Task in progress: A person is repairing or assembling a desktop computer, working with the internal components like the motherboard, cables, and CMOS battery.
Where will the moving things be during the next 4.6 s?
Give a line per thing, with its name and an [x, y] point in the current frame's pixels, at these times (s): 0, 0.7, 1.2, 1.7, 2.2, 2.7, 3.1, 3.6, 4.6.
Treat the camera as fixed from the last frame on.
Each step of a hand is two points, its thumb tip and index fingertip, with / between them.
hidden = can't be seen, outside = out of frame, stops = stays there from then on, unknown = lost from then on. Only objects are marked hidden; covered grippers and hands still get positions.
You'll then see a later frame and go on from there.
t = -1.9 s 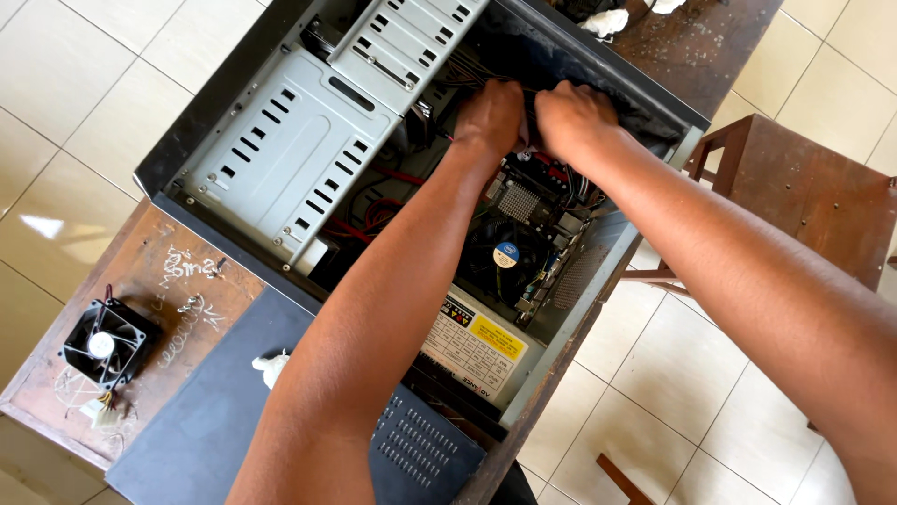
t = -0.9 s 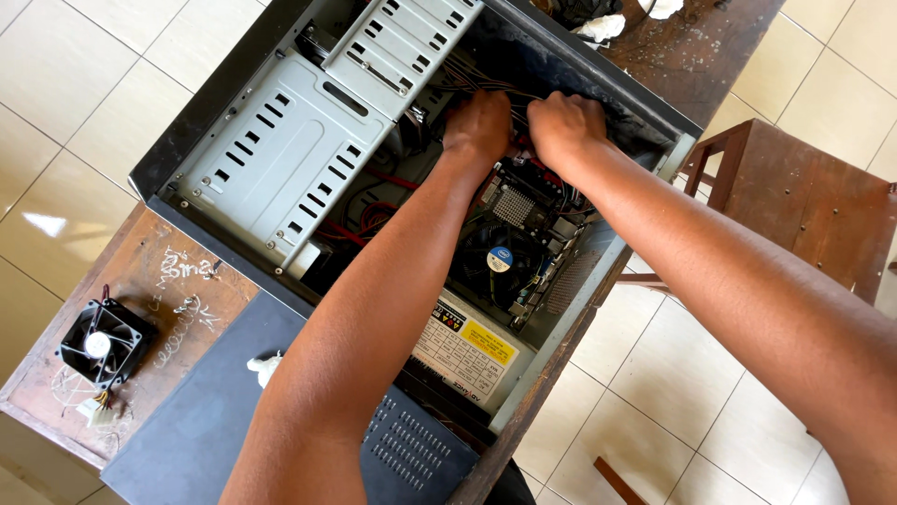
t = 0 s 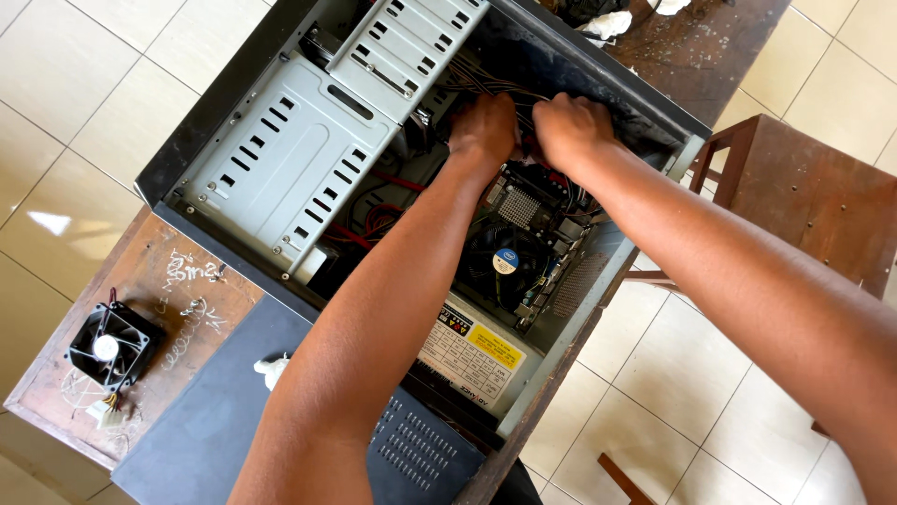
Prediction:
bundle of thin multicolored wires: [484, 83] [496, 83] [531, 102] [527, 93] [524, 102] [557, 66] [525, 103] [510, 80] [522, 96]
left hand: [504, 127]/[507, 129] [521, 157]/[513, 133] [505, 124]/[506, 126] [547, 137]/[554, 128] [569, 151]/[567, 148] [571, 116]/[558, 114] [532, 159]/[535, 147] [583, 130]/[560, 105] [570, 142]/[568, 128]
right hand: [554, 142]/[549, 132] [557, 135]/[550, 132] [559, 174]/[563, 184] [598, 142]/[600, 160] [698, 351]/[692, 383] [751, 277]/[759, 317] [755, 274]/[749, 318] [669, 170]/[648, 141] [525, 223]/[532, 202]

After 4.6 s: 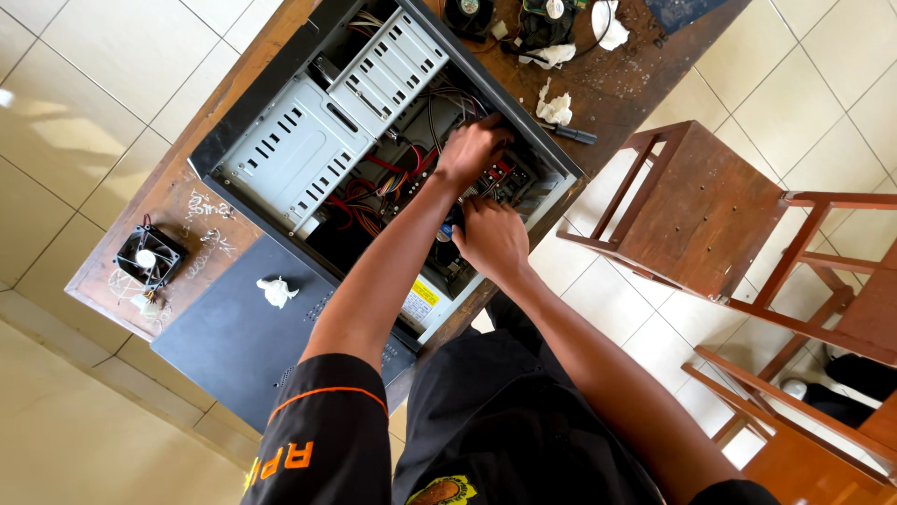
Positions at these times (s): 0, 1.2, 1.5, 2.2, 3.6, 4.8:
bundle of thin multicolored wires: [479, 109] [471, 99] [465, 96] [467, 105] [473, 88] [477, 112]
left hand: [509, 154]/[510, 142] [495, 145]/[491, 153] [499, 141]/[494, 148] [517, 165]/[510, 162] [519, 146]/[517, 142] [502, 198]/[503, 198]
right hand: [458, 222]/[467, 204] [466, 224]/[471, 212] [465, 224]/[469, 208] [459, 226]/[465, 214] [471, 227]/[485, 227] [569, 263]/[512, 233]

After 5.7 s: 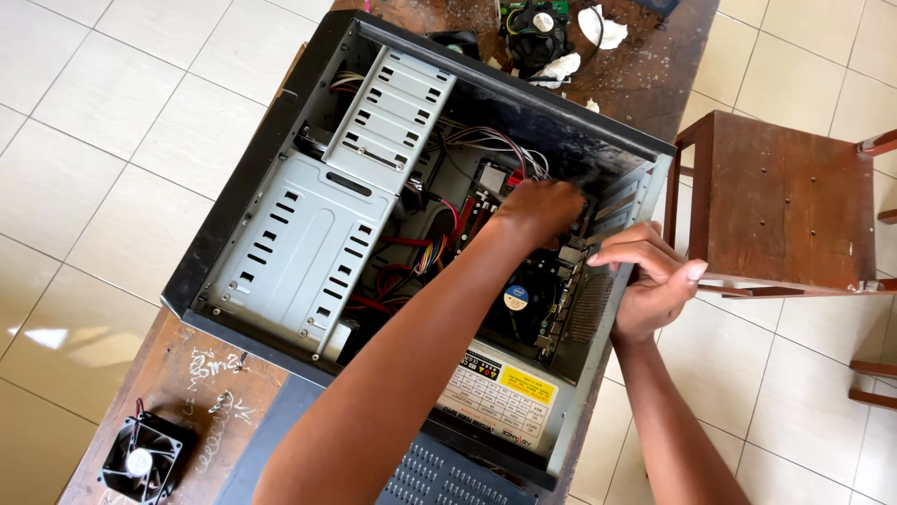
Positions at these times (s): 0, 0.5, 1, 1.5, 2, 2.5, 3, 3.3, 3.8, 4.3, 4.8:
bundle of thin multicolored wires: [505, 142] [505, 142] [505, 142] [492, 138] [487, 140] [494, 132] [499, 133] [505, 136] [500, 139] [536, 164] [523, 151]
left hand: [552, 240]/[562, 228] [556, 237]/[560, 231] [551, 240]/[557, 226] [530, 171]/[545, 178] [537, 183]/[538, 177] [537, 177]/[544, 179] [539, 180]/[545, 173] [543, 184]/[544, 192] [535, 182]/[539, 190] [518, 166]/[525, 159] [521, 180]/[527, 174]
right hand: [709, 270]/[595, 267] [706, 282]/[590, 272] [703, 280]/[590, 277] [699, 274]/[586, 281] [698, 273]/[588, 284] [696, 267]/[588, 281] [693, 267]/[591, 282] [693, 264]/[589, 283] [691, 267]/[591, 285] [686, 263]/[590, 280] [682, 262]/[587, 280]

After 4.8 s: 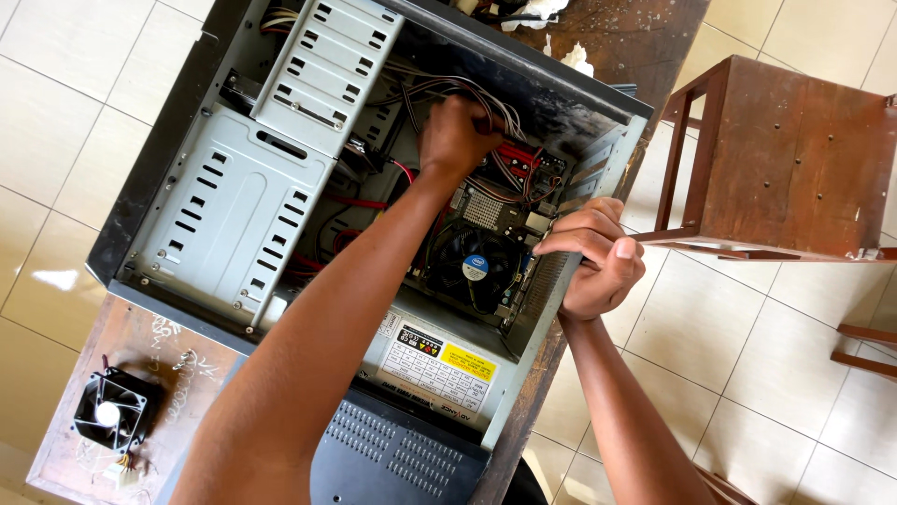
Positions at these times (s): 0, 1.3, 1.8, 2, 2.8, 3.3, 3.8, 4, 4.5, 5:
bundle of thin multicolored wires: [493, 104] [503, 111] [479, 96] [479, 96] [481, 99] [475, 98] [467, 96] [467, 98] [467, 98] [471, 83]
left hand: [495, 136]/[502, 130] [512, 133]/[495, 116] [514, 182]/[485, 164] [474, 206]/[459, 169] [432, 76]/[430, 57] [444, 63]/[426, 68] [445, 113]/[442, 87] [439, 96]/[434, 80] [450, 132]/[434, 82] outside
right hand: [630, 245]/[538, 256] [630, 251]/[540, 254] [629, 253]/[537, 262] [627, 249]/[535, 259] [558, 198]/[520, 237] [481, 184]/[483, 130] [487, 154]/[485, 110] [487, 160]/[485, 111] [482, 163]/[476, 115] [470, 292]/[446, 285]

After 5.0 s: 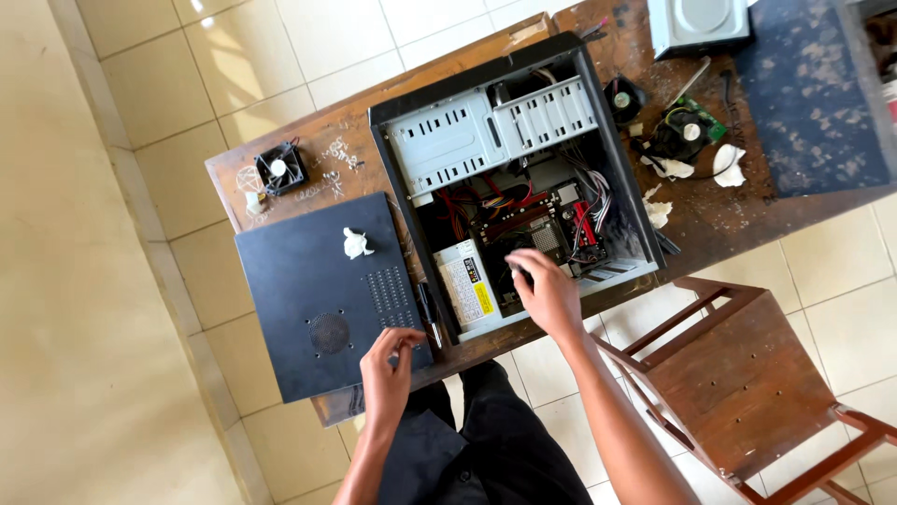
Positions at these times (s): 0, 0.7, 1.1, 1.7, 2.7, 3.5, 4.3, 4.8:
left hand: [408, 341]/[426, 336] [473, 249]/[485, 238] [477, 206]/[478, 204] [478, 205]/[476, 207] [479, 219]/[481, 223] [485, 230]/[489, 239] stops
right hand: [515, 269]/[506, 257] [535, 218]/[521, 204] [556, 222]/[540, 211] [530, 226]/[523, 224] [549, 225]/[538, 223] [534, 234]/[524, 234] [530, 239]/[526, 239] [532, 238]/[533, 242]

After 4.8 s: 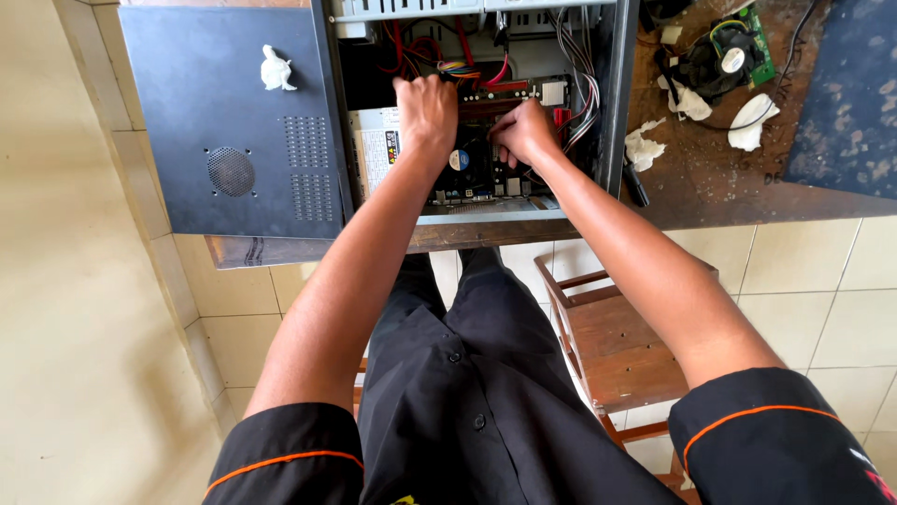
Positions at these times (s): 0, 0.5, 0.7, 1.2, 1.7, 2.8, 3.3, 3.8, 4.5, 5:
left hand: [436, 110]/[435, 123] [430, 105]/[432, 110] [430, 105]/[432, 110] [432, 112]/[431, 81] [432, 113]/[434, 93] [350, 200]/[361, 193] [350, 237]/[362, 229] [361, 240]/[375, 232] [355, 251]/[369, 240] [401, 212]/[396, 191]
right hand: [489, 137]/[488, 142] [489, 135]/[487, 142] [488, 135]/[487, 140] [488, 128]/[489, 133] [494, 135]/[485, 137] [464, 139]/[443, 128] [511, 153]/[498, 142] [511, 149]/[506, 128] [525, 187]/[524, 189] [544, 117]/[538, 89]

